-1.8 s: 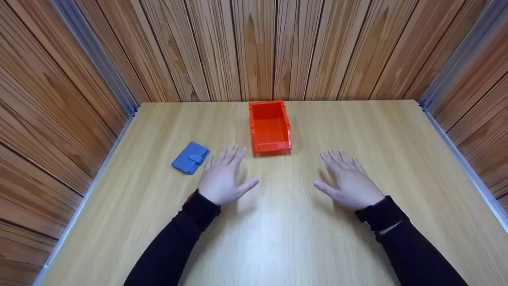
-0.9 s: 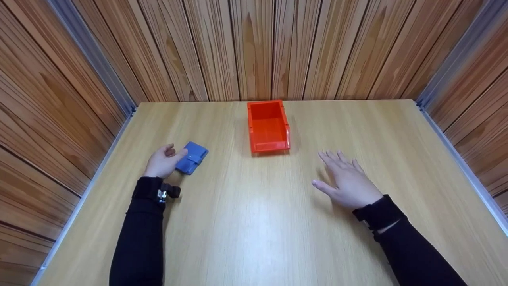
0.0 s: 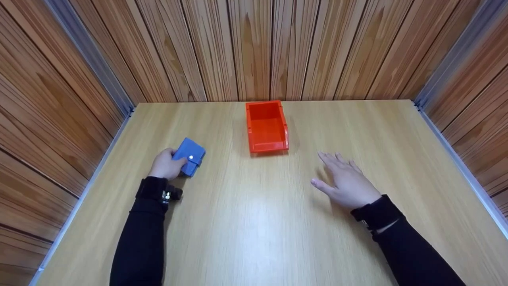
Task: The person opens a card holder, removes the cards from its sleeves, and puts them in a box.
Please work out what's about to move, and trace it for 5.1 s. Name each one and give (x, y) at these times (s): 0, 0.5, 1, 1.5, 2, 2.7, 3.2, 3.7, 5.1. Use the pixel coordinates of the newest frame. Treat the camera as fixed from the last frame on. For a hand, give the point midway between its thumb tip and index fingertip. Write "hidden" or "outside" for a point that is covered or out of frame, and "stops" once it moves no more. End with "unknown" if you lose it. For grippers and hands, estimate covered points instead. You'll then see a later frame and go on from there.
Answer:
blue card holder: (189, 156) (231, 147) (272, 177) (271, 178) (274, 180) (276, 184) (276, 187) (274, 182) (275, 180)
left hand: (186, 155) (229, 147) (272, 176) (272, 178) (275, 178) (276, 182) (278, 184) (274, 180) (273, 170)
right hand: (319, 168) (320, 166) (320, 166) (320, 163) (284, 178) (284, 187) (288, 189) (291, 182) (291, 179)

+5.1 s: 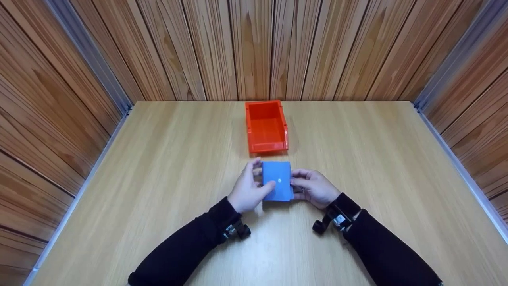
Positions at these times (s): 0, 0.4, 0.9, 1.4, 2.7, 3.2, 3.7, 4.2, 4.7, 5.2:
left hand: (273, 171) (286, 190) (284, 189) (270, 180) (258, 179) (259, 179) (259, 179) (258, 178) (258, 178) (257, 174)
right hand: (290, 180) (287, 183) (288, 185) (298, 181) (309, 168) (289, 179) (290, 183) (289, 180) (283, 173) (268, 207)

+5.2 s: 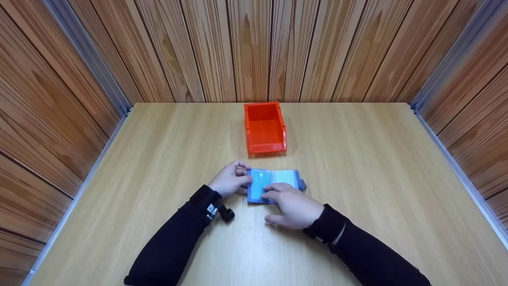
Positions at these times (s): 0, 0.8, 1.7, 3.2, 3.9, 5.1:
teal credit card: (260, 184) (261, 185) (262, 185) (273, 184) (285, 171) (262, 124)
right hand: (267, 208) (276, 179) (275, 177) (282, 182) (295, 170) (269, 123)

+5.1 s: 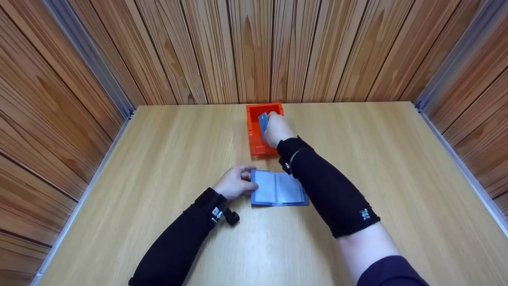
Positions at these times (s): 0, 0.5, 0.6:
teal credit card: (264, 126) (261, 140) (261, 139)
right hand: (272, 124) (269, 134) (268, 134)

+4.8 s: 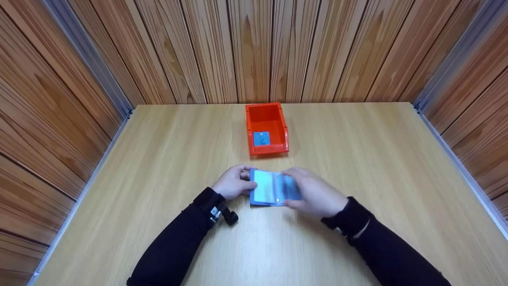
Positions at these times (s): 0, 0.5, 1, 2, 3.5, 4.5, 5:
right hand: (286, 189) (295, 185) (295, 186) (294, 186) (286, 177) (273, 201) (279, 171)

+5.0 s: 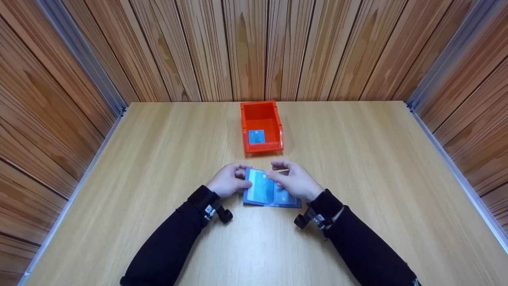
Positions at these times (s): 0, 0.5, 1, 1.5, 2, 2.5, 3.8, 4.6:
teal credit card: (263, 188) (263, 187) (264, 188) (268, 187) (278, 183) (281, 174) (265, 122) hidden
right hand: (273, 169) (271, 181) (274, 180) (277, 178) (283, 172) (288, 164) (272, 113) (264, 123)

